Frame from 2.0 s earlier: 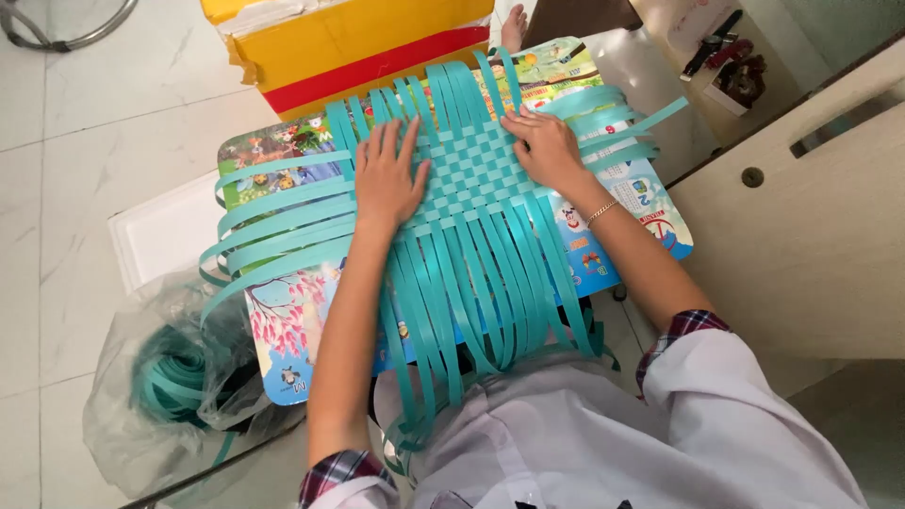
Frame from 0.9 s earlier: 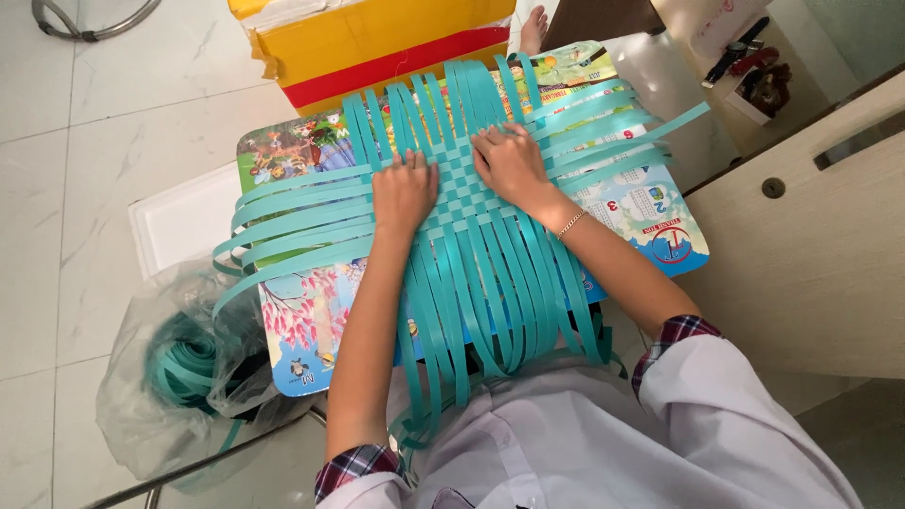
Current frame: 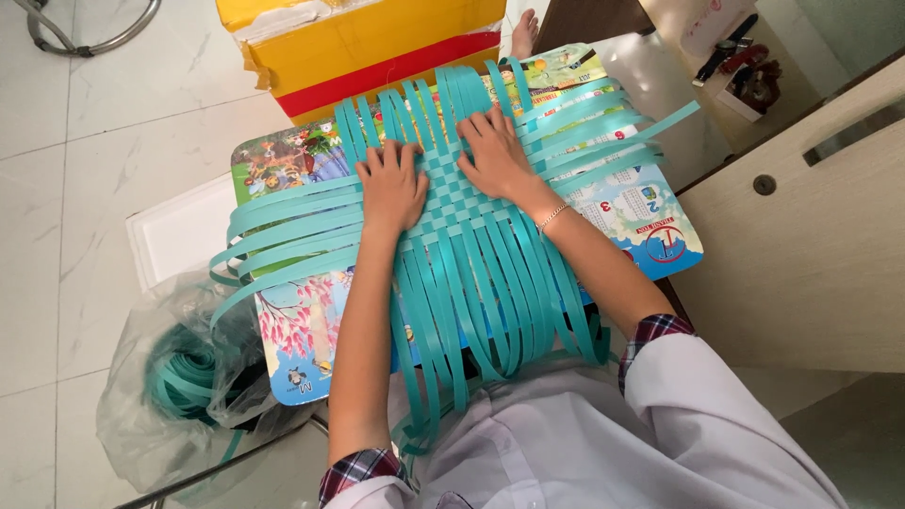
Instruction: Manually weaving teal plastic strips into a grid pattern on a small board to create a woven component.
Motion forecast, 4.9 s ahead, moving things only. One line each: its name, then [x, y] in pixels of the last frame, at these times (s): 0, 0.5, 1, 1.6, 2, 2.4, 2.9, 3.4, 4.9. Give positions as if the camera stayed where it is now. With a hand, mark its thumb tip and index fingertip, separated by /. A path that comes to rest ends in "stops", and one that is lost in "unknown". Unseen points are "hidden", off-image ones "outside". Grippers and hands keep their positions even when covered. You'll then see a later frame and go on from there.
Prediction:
left hand: [421, 173]/[417, 157] [423, 173]/[417, 158] [414, 171]/[413, 155] [385, 155]/[395, 142] [334, 183]/[336, 171] [362, 212]/[356, 185] [359, 213]/[354, 186] [359, 213]/[354, 186] [340, 228]/[338, 228]
right hand: [463, 150]/[462, 142] [463, 152]/[462, 140] [526, 127]/[527, 120] [522, 126]/[526, 120] [427, 185]/[422, 178] [402, 217]/[382, 202] [402, 217]/[381, 218] [403, 218]/[384, 217] [408, 207]/[391, 211]

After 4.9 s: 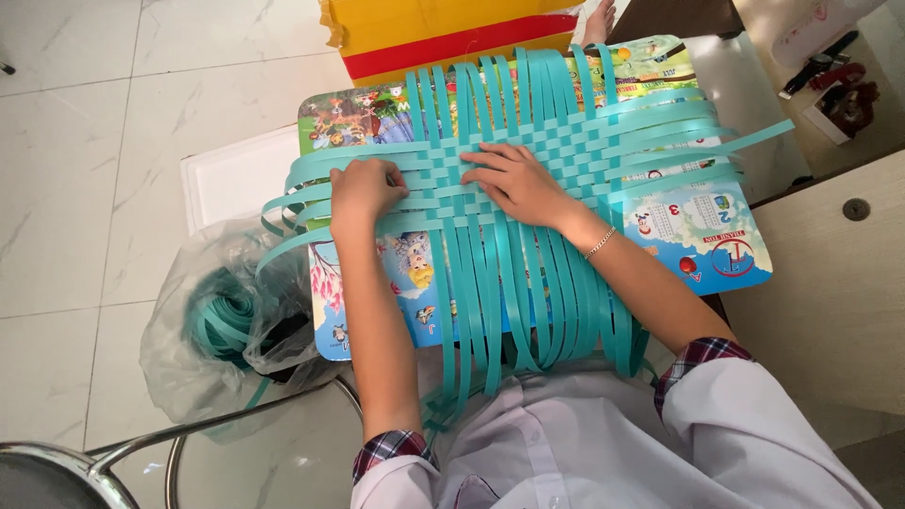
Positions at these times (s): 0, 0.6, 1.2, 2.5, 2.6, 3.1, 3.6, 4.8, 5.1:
left hand: [404, 192]/[402, 192] [403, 189]/[402, 191] [398, 199]/[386, 193] [443, 195]/[443, 189] [445, 196]/[443, 189] [443, 196]/[443, 188] [442, 196]/[444, 189] [427, 178]/[440, 180] [426, 178]/[439, 180]
right hand: [481, 179]/[462, 181] [496, 171]/[467, 176] [496, 171]/[463, 178] [492, 179]/[458, 180] [492, 179]/[458, 180] [496, 177]/[456, 181] [495, 176]/[455, 184] [502, 171]/[457, 178] [504, 170]/[461, 182]

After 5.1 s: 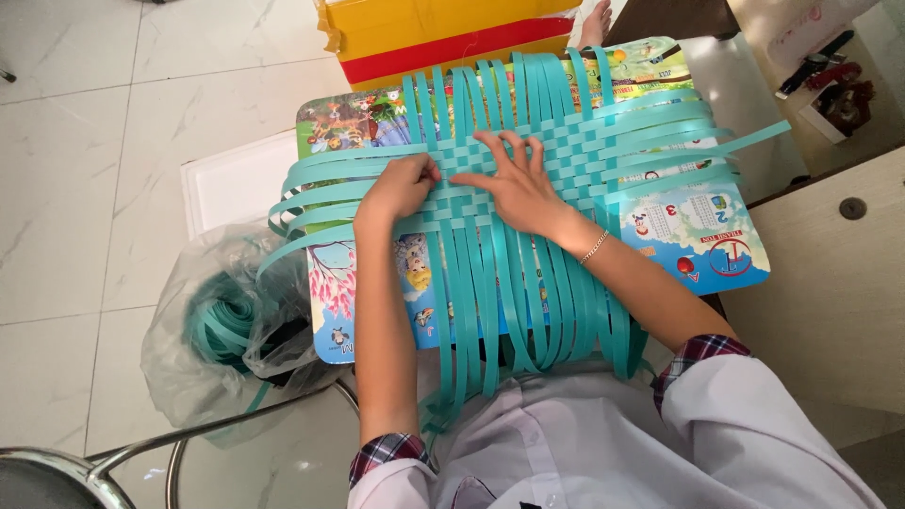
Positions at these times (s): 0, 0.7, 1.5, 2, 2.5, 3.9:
right hand: [499, 173]/[458, 185] [503, 173]/[462, 182] [500, 174]/[457, 186] [504, 168]/[460, 178] [503, 168]/[456, 176] [505, 171]/[468, 160]

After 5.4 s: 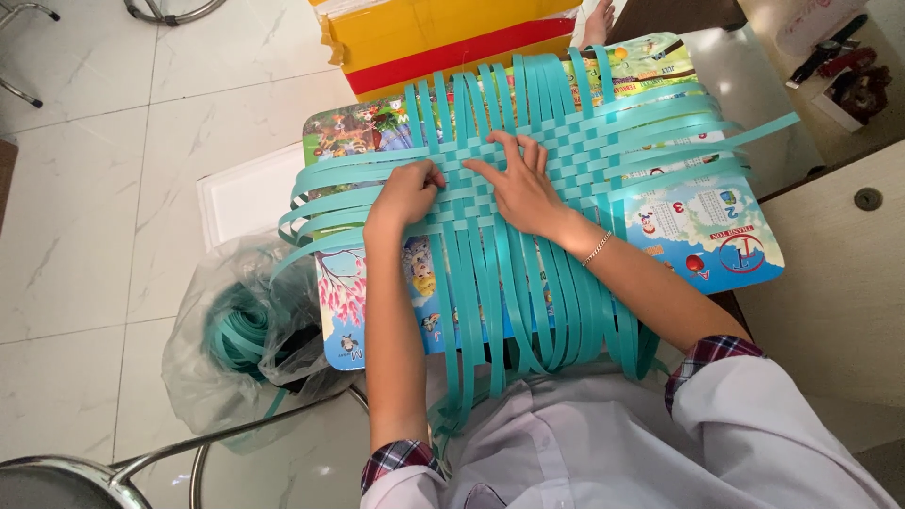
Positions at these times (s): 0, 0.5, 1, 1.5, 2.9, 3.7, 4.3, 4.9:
left hand: [430, 187]/[441, 189] [418, 157]/[435, 130] [428, 161]/[450, 150] [437, 165]/[456, 152] [428, 176]/[442, 185] [427, 174]/[446, 181] [428, 175]/[445, 178] [423, 172]/[432, 172]
right hand: [503, 177]/[470, 167] [498, 179]/[471, 171] [503, 175]/[476, 170] [512, 175]/[486, 171] [508, 176]/[482, 171] [507, 180]/[482, 172] [502, 183]/[467, 186] [492, 178]/[465, 191]

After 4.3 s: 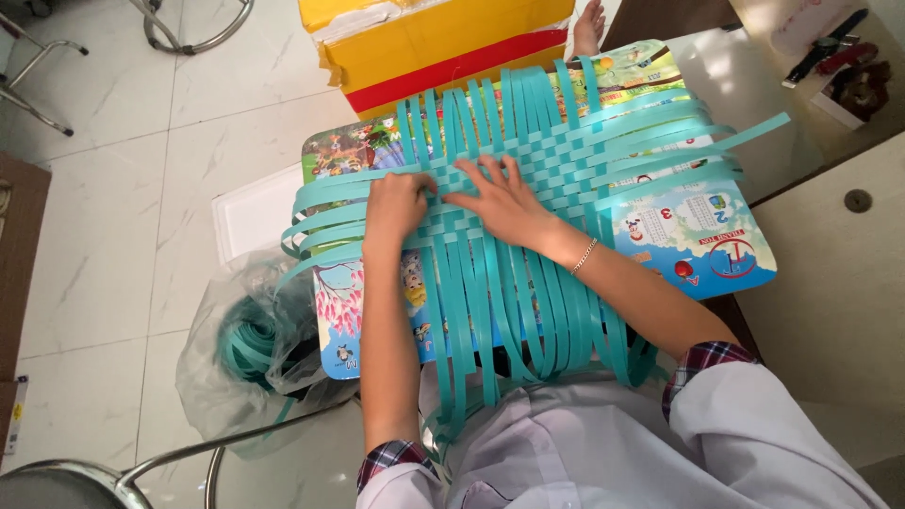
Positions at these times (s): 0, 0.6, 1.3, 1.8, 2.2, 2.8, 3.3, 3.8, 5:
right hand: [484, 197]/[450, 201] [474, 193]/[449, 206] [465, 178]/[448, 192] [466, 192]/[449, 206] [470, 178]/[446, 194] [473, 187]/[449, 209] [472, 178]/[452, 196] [472, 175]/[446, 192] [466, 182]/[445, 192]

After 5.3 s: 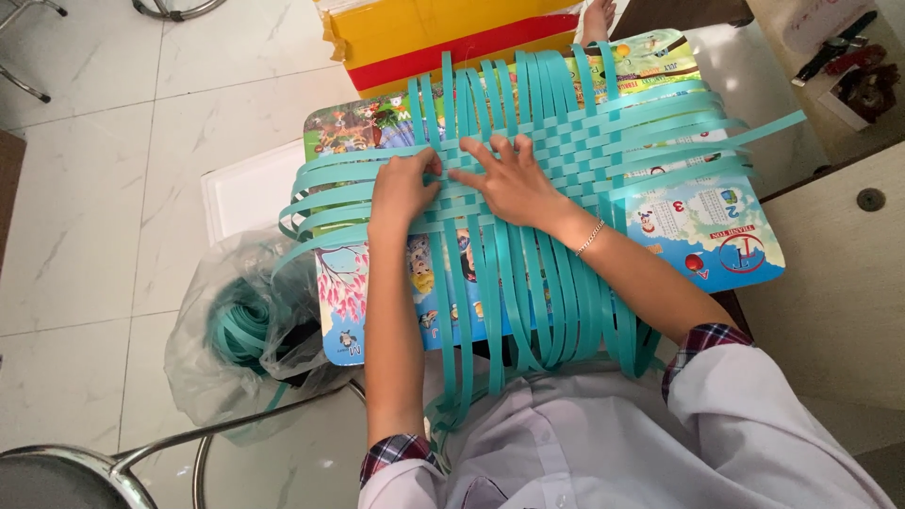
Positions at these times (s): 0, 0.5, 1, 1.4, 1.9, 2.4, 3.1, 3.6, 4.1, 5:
left hand: [433, 188]/[437, 175] [424, 174]/[426, 167] [423, 257]/[408, 250] [437, 251]/[430, 232] [457, 188]/[431, 182] [461, 182]/[437, 195] [454, 187]/[433, 192] [453, 191]/[430, 195] [453, 188]/[429, 193] [474, 259]/[428, 183]
right hand: [481, 172]/[461, 179] [483, 167]/[460, 178] [493, 186]/[456, 181] [489, 192]/[464, 185] [491, 192]/[467, 178] [498, 176]/[476, 166] [500, 178]/[473, 180] [499, 181]/[474, 181] [495, 166]/[468, 166] [489, 170]/[458, 164]

